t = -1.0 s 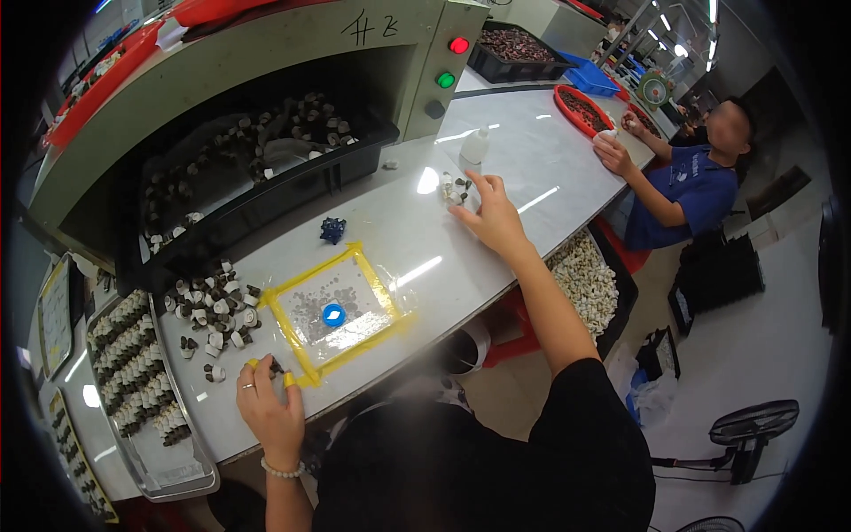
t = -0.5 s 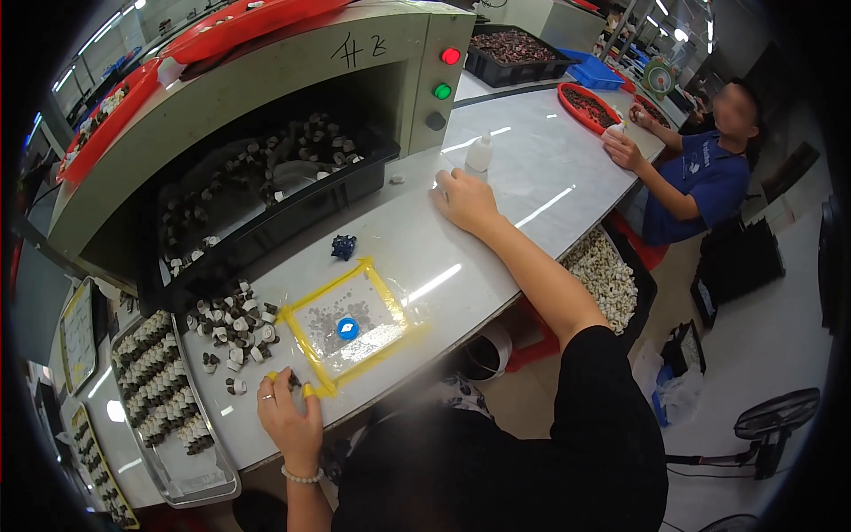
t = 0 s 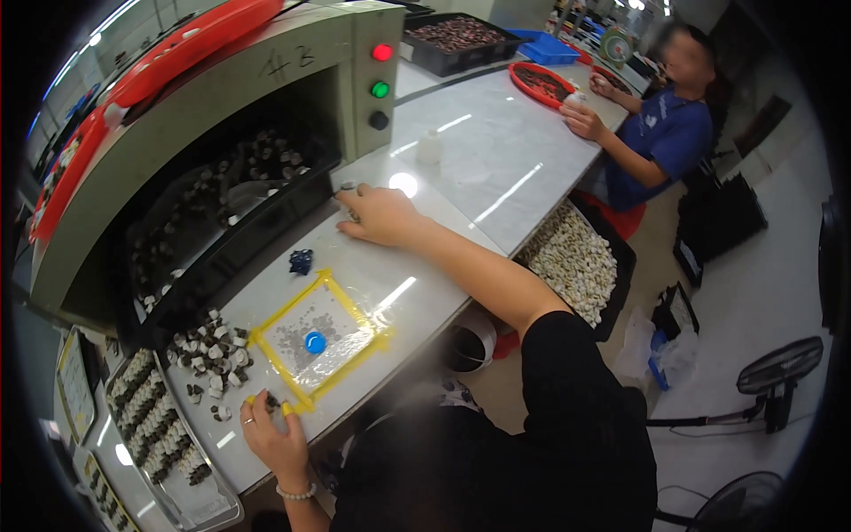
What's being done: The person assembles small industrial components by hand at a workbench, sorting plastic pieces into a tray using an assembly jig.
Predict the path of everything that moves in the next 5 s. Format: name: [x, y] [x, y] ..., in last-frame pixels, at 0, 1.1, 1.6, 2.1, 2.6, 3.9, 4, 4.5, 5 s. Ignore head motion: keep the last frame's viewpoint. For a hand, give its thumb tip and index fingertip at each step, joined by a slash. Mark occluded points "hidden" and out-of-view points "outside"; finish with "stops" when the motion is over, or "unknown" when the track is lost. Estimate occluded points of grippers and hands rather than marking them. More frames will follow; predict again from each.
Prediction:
handful of white and yellow plastic pieces: hidden [536, 252] [568, 245] [456, 206] [450, 214] stops
handful of white and yellow plastic pieces: hidden hidden hidden hidden hidden hidden hidden [590, 247] [466, 180]
left hand: [283, 413]/[263, 394] [272, 413]/[243, 384] [274, 412]/[249, 383] [283, 409]/[255, 382] [280, 420]/[244, 393] [305, 411]/[261, 387] [306, 412]/[261, 389] [306, 407]/[264, 381] [296, 409]/[256, 386]
right hand: [346, 223]/[345, 200] [524, 260]/[539, 244] [560, 245]/[561, 238] [447, 214]/[443, 198] [563, 199]/[570, 191] [542, 237]/[546, 231] [540, 238]/[544, 232] [598, 231]/[596, 231] [458, 188]/[453, 176]

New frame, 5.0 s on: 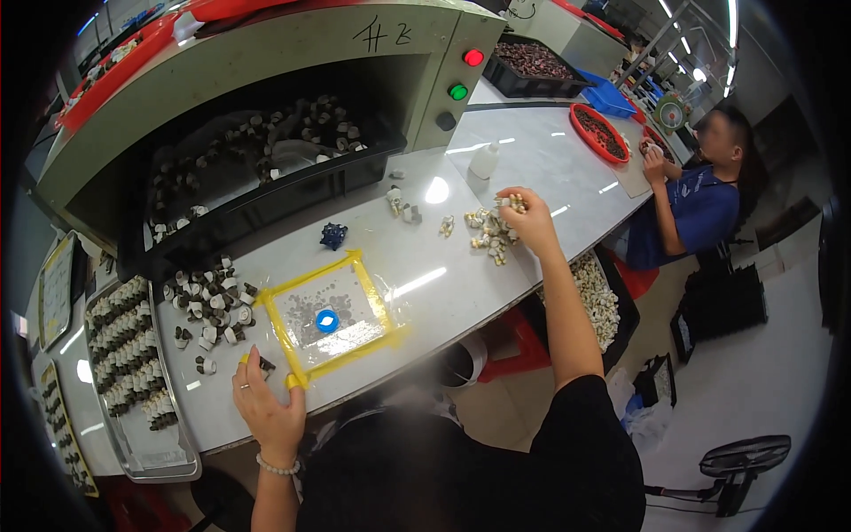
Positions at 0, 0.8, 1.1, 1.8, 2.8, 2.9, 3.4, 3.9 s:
handful of white and yellow plastic pieces: hidden hidden hidden [550, 298] [587, 244] [545, 225] [456, 198] hidden
right hand: [503, 209]/[501, 196] [563, 305]/[579, 306] [536, 300]/[552, 293] [541, 300]/[552, 292] [585, 232]/[588, 219] [538, 214]/[540, 198] [456, 211]/[462, 186] [514, 245]/[514, 233]

